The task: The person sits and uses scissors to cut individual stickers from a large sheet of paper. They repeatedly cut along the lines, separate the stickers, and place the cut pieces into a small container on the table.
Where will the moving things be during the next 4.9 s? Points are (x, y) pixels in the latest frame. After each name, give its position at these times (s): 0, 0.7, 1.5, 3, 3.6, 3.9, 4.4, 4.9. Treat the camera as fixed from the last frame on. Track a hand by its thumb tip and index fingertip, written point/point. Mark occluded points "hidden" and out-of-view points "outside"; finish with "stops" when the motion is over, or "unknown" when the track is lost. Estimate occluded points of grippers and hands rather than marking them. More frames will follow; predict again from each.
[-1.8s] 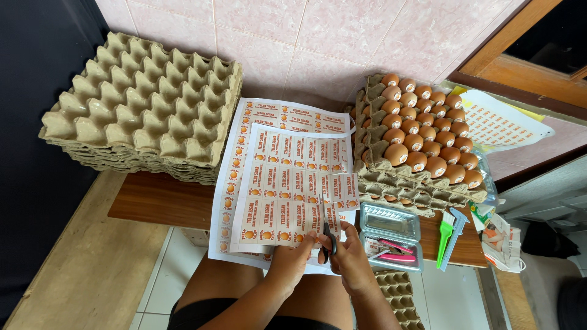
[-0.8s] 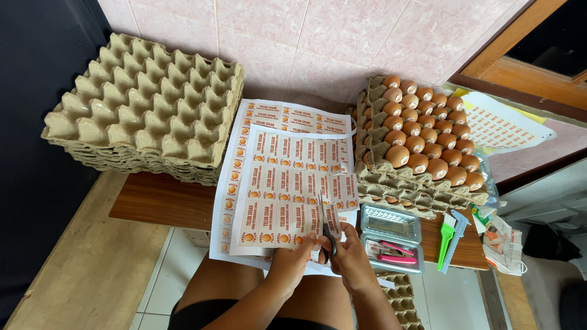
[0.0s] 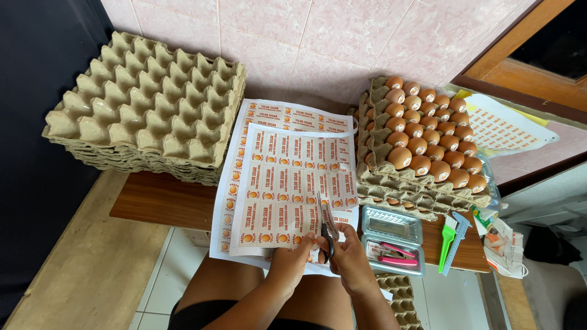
black and pink scissors: (325, 230) (326, 227) (338, 210) (320, 202) (325, 203) stops
partly cut sticker sheet: (291, 190) (290, 187) (292, 182) (300, 176) stops
single cut egg sticker: (329, 217) (327, 213) (328, 188) (337, 188) (332, 195) (342, 195) (379, 210) (394, 249)
left hand: (311, 233)/(309, 228) (309, 231)/(310, 230) (315, 234)/(318, 232) (322, 204)/(333, 195) (318, 189)/(330, 185) (327, 192)/(337, 186) (360, 209)/(367, 197) (370, 248)/(374, 240)
right hand: (319, 238)/(327, 231) (320, 235)/(326, 231) (327, 221)/(344, 211) (371, 244)/(374, 236) (382, 251)/(381, 242) (398, 254)/(398, 244) (406, 265)/(409, 250) (406, 264)/(410, 252)

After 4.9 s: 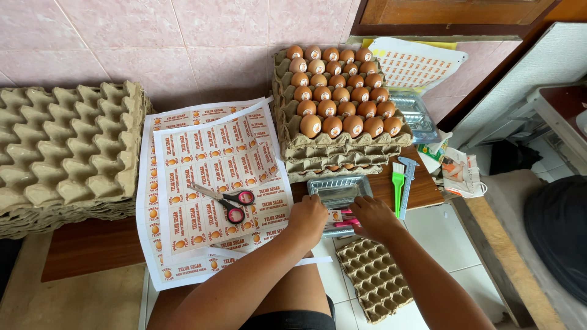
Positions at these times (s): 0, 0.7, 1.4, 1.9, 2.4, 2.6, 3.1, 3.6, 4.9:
black and pink scissors: (226, 201) (226, 201) (226, 201) (226, 201) (226, 201) (210, 205) (218, 208) (259, 244) (260, 287)
partly cut sticker sheet: (216, 182) (216, 182) (216, 182) (216, 182) (216, 182) (216, 182) (209, 187) (209, 191) (214, 211)
left hand: (311, 223)/(313, 214) (322, 224)/(323, 221) (344, 240)/(339, 229) (301, 248)/(303, 228) (201, 267)/(213, 256) (188, 264)/(207, 263) (182, 246)/(184, 234) (190, 248)/(191, 238) (195, 282)/(205, 275)
right hand: (355, 225)/(355, 213) (360, 224)/(361, 212) (353, 223)/(351, 212) (345, 220)/(343, 202) (236, 210)/(231, 202) (227, 216)/(233, 205) (239, 218)/(236, 203) (270, 262)/(265, 245) (251, 303)/(252, 282)

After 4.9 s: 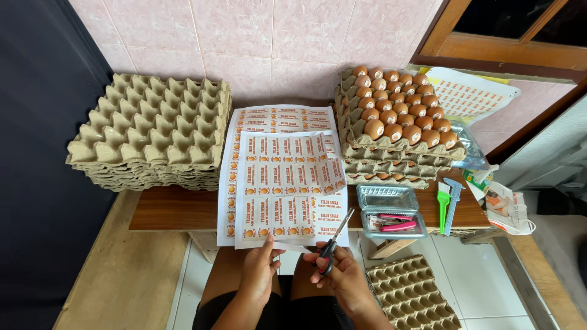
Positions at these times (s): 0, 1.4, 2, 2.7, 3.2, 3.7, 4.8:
black and pink scissors: (331, 245) (323, 249) (323, 250) (308, 250) (316, 221) (313, 218) (310, 222)
partly cut sticker sheet: (286, 186) (282, 203) (285, 186) (288, 179) (292, 165) (289, 160) (286, 163)
left hand: (271, 236)/(276, 235) (280, 248)/(273, 238) (290, 229)/(284, 220) (296, 218)/(290, 213) (303, 197)/(295, 190) (301, 195)/(297, 192) (297, 197)/(299, 202)
right hand: (320, 260)/(318, 246) (310, 265)/(312, 251) (315, 267)/(313, 260) (305, 262)/(297, 252) (315, 229)/(305, 229) (316, 227)/(305, 230) (310, 231)/(301, 232)

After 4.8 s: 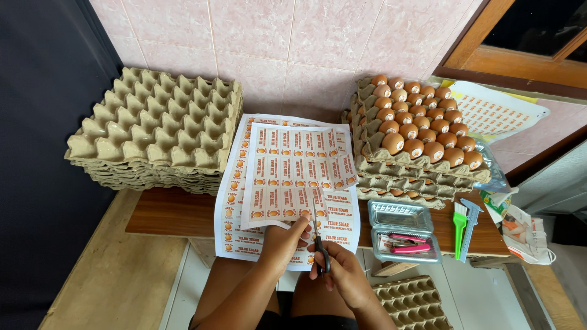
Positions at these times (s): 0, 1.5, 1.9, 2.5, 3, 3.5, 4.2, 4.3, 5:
left hand: (307, 214)/(308, 219) (309, 220)/(309, 225) (309, 221)/(310, 226) (309, 222)/(309, 226) (310, 221)/(310, 228) (310, 221)/(311, 228) (310, 223)/(313, 232) (310, 224)/(312, 231) (311, 225)/(312, 237)

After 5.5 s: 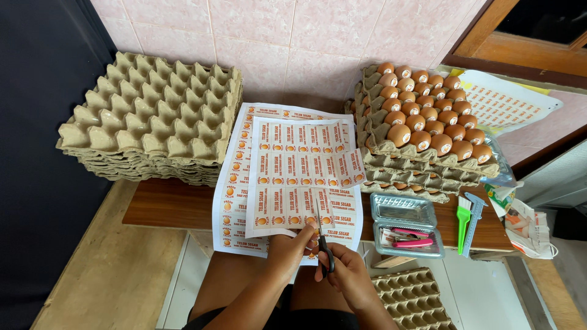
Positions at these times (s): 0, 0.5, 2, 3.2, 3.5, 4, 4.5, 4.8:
left hand: (313, 222)/(313, 226) (314, 223)/(311, 219) stops
right hand: (321, 254)/(312, 254) (321, 249)/(311, 251) (320, 245)/(311, 246) stops

